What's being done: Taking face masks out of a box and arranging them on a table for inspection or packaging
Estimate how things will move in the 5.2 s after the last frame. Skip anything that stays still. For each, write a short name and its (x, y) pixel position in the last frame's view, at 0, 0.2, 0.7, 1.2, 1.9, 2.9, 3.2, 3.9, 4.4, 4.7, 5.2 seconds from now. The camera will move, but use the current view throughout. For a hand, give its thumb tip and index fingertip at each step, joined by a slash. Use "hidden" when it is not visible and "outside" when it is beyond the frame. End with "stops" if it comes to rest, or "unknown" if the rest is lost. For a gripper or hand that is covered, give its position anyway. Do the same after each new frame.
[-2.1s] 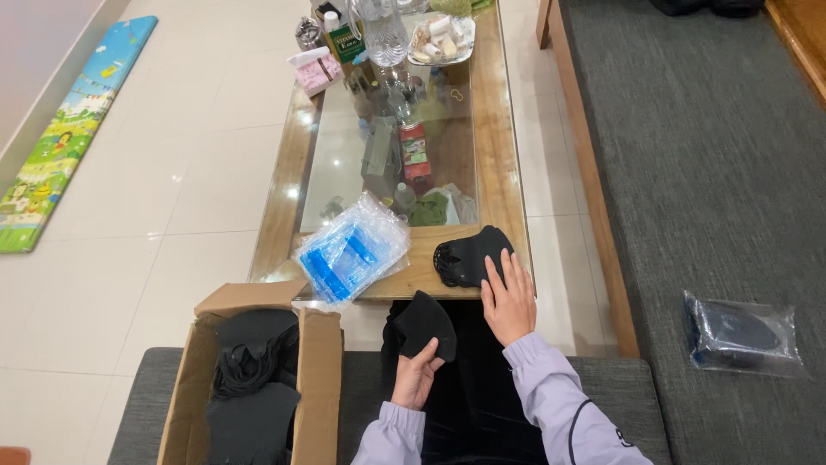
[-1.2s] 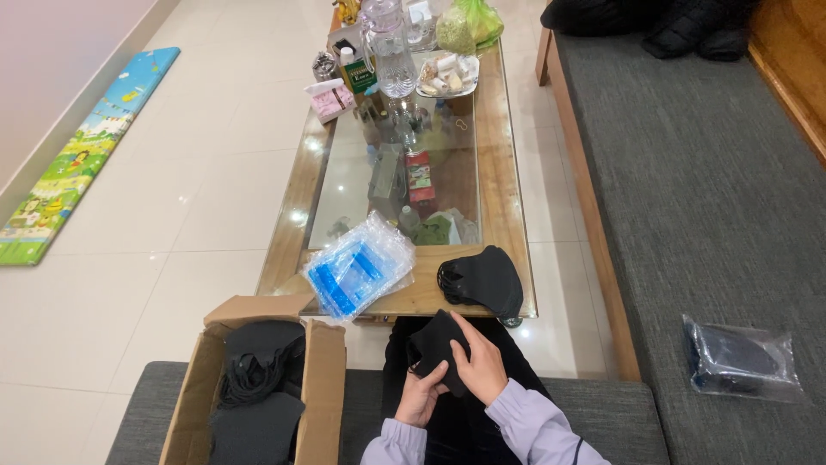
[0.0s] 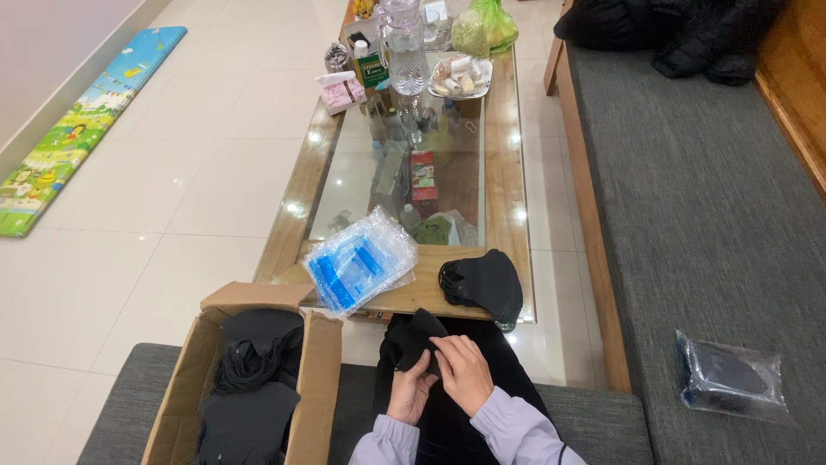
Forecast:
black face mask: (421, 335) (425, 334) (478, 273) (485, 282) hidden hidden hidden hidden hidden hidden hidden
black face mask: hidden hidden (421, 348) (422, 348) (424, 347) (432, 344) (439, 343) (425, 339) (444, 308) (486, 282) (485, 283)
left hand: (428, 352)/(424, 337) (431, 355)/(426, 341) (426, 360)/(415, 341) (426, 361)/(415, 339) (428, 361)/(418, 339) (440, 362)/(435, 345) (443, 364)/(442, 349) (432, 355)/(430, 342) (434, 365)/(431, 351) stops
right hand: (438, 351)/(431, 340) (440, 350)/(435, 342) (490, 297)/(499, 289) (504, 301)/(515, 284) (483, 306)/(487, 280) (442, 349)/(447, 316) (451, 344)/(451, 315) (442, 352)/(436, 338) (468, 317)/(470, 309) (504, 295)/(511, 292) (503, 301)/(513, 287)

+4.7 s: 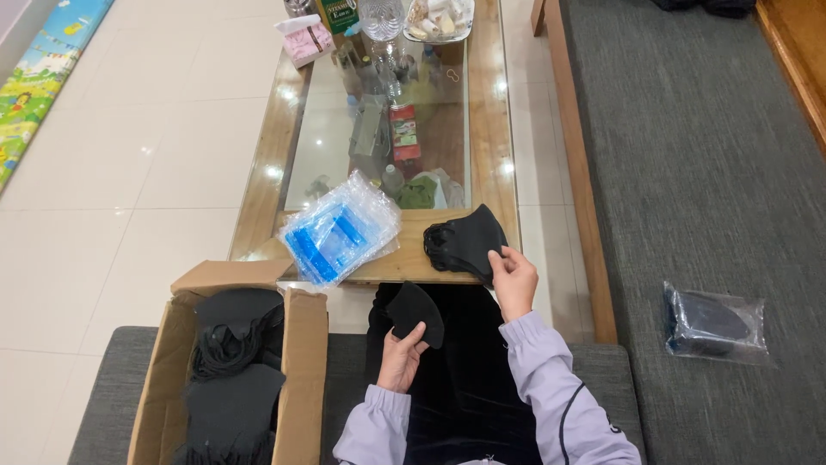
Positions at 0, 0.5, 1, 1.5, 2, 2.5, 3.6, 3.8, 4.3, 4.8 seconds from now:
stack of black face masks: (460, 248) (460, 248) (460, 248) (460, 248) (460, 248) (460, 248) (455, 258) (446, 266) (465, 257) (467, 254)
black face mask: (416, 314) (415, 315) (418, 315) (418, 312) (405, 316) (468, 233) hidden hidden hidden hidden
left hand: (422, 325)/(418, 311) (422, 325)/(419, 310) (422, 325)/(421, 313) (424, 322)/(423, 310) (424, 320)/(427, 311) (427, 320)/(429, 314) (419, 302)/(424, 297) (438, 266)/(420, 244) (468, 255)/(463, 225) (466, 260)/(455, 213)
right hand: (491, 253)/(498, 249) (490, 259)/(500, 244) (489, 258)/(491, 243) (456, 285)/(449, 281) (429, 314)/(420, 308) (480, 242)/(490, 236) (469, 262)/(498, 240) (465, 263)/(488, 239) (468, 261)/(475, 234) (476, 258)/(484, 234)

